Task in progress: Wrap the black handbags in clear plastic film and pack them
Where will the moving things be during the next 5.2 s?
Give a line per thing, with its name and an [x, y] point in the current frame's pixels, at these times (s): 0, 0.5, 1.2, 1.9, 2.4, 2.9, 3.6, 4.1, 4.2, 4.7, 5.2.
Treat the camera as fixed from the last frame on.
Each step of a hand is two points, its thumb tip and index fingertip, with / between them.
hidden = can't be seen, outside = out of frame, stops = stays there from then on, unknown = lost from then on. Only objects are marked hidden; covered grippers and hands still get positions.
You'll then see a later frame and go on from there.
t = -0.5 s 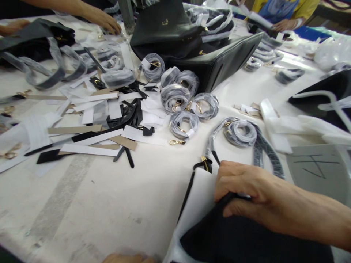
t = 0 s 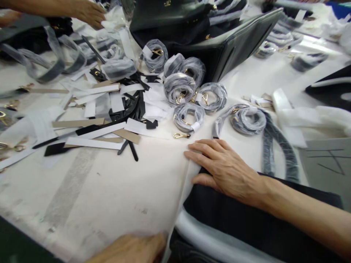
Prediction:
black handbag with plastic-wrapped handles: [255, 223] outside outside outside [231, 259] outside [227, 254] [222, 239] [223, 244] outside outside
right hand: [193, 181]/[187, 155] outside [201, 236]/[210, 219] outside outside outside [294, 261]/[283, 257] [296, 258]/[285, 255] outside/[283, 246] [214, 243]/[219, 203] outside/[267, 225]

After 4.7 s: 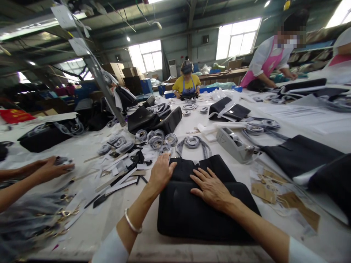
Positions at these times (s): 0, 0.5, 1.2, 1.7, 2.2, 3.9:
black handbag with plastic-wrapped handles: [203, 197] [206, 198] [202, 197] [196, 191] [200, 198] [204, 200]
right hand: [192, 191]/[190, 177] [201, 180]/[197, 166] outside unknown

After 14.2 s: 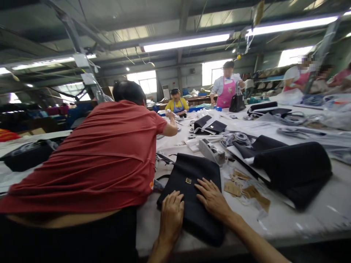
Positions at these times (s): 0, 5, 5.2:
black handbag with plastic-wrapped handles: [193, 196] hidden [148, 166]
right hand: [198, 196]/[194, 185] [179, 178]/[178, 170] [180, 182]/[175, 177]

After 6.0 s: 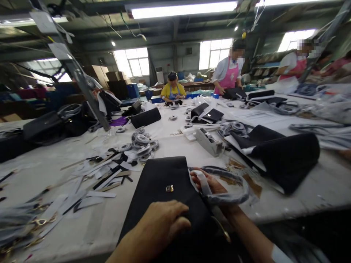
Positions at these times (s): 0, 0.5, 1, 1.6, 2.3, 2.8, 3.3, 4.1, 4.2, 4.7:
black handbag with plastic-wrapped handles: [170, 212] [167, 212] [163, 209] [160, 204] [161, 206] [159, 209] [159, 210] [162, 211] stops
left hand: [187, 222]/[191, 210] [183, 167]/[185, 167] [177, 172]/[176, 174] [162, 167]/[161, 170] [159, 175]/[157, 179] [151, 183]/[150, 188] [145, 191]/[144, 196] [144, 198]/[146, 195] [145, 197]/[153, 188] [153, 199]/[160, 193]
right hand: [200, 176]/[196, 171] [183, 171]/[186, 176] unknown

